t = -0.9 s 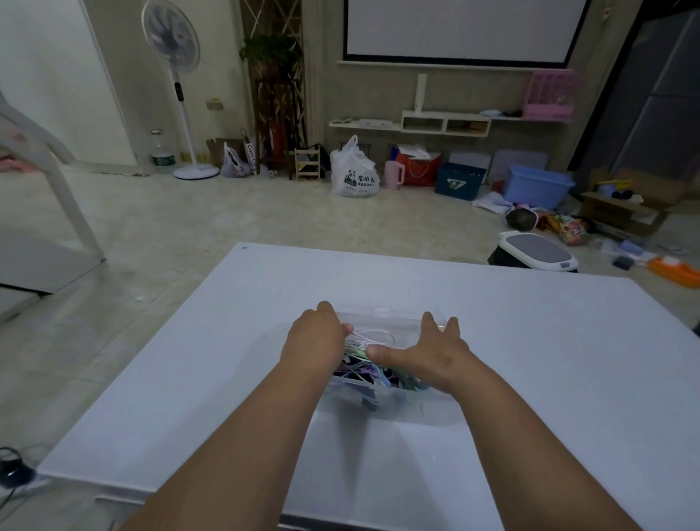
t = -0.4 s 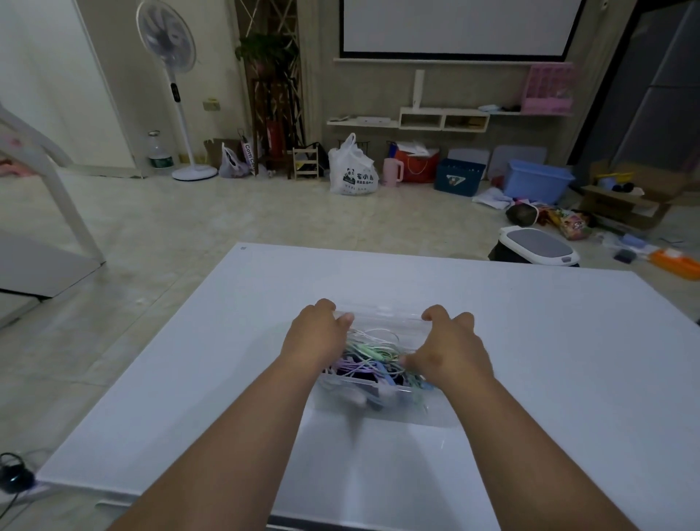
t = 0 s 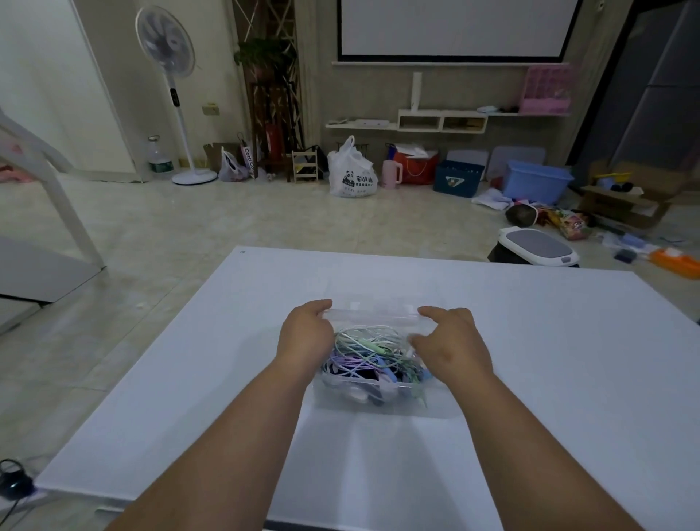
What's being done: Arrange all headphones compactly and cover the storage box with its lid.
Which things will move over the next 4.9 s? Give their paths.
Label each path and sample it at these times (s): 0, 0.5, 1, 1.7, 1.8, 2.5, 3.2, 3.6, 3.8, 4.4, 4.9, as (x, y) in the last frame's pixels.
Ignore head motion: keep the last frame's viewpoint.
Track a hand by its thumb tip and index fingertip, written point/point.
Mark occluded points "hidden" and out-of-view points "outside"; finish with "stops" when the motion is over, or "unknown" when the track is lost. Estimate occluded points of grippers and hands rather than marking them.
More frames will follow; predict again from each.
clear plastic storage box with hinged lid: (373, 359) (378, 345) (377, 354) (379, 351) (381, 352) (380, 352) (380, 348) (382, 344) (381, 341) (379, 338) (373, 332)
bundle of colorful wired earphones: (372, 359) (376, 355) (371, 354) (373, 353) (375, 352) (378, 352) (379, 352) (379, 349) (379, 347) (376, 345) (370, 342)
left hand: (316, 319)/(326, 296) (321, 332)/(327, 311) (322, 327)/(323, 310) (373, 339)/(366, 325) (370, 345)/(362, 335) (370, 353)/(361, 325) (367, 354)/(355, 318) (367, 354)/(352, 314) (365, 352)/(341, 310) (360, 346)/(331, 305) (350, 336)/(319, 305)
right hand: (409, 330)/(420, 306) (422, 312)/(422, 300) (367, 353)/(399, 303) (391, 353)/(412, 308) (391, 355)/(405, 308) (408, 337)/(408, 334) (414, 332)/(414, 322) (415, 337)/(417, 305) (413, 327)/(420, 304) (427, 298)/(458, 279) (458, 280)/(433, 278)

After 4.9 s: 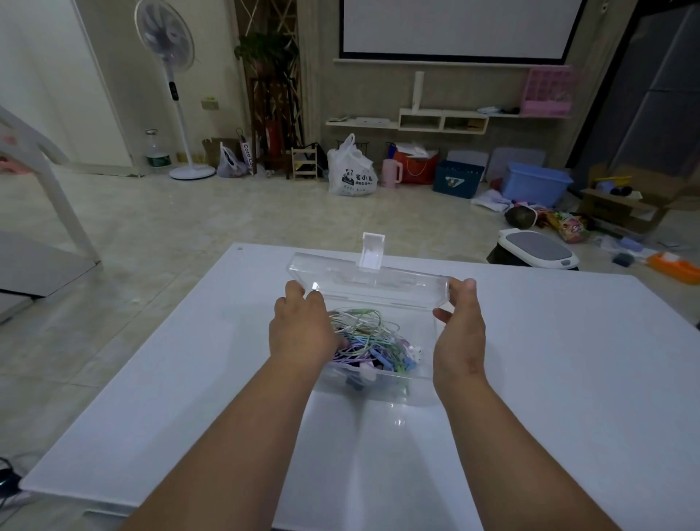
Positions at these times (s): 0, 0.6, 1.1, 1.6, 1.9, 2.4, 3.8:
left hand: (349, 337)/(319, 304) (323, 313)/(335, 312) (319, 301)/(319, 300) (319, 317)/(331, 291) (370, 346)/(336, 296) (375, 349)/(334, 295) (320, 312)/(317, 303)
right hand: (462, 282)/(436, 279) (439, 288)/(423, 286) (439, 313)/(432, 291) (412, 314)/(426, 292) (381, 343)/(419, 294) (379, 342)/(420, 294) (442, 314)/(437, 293)

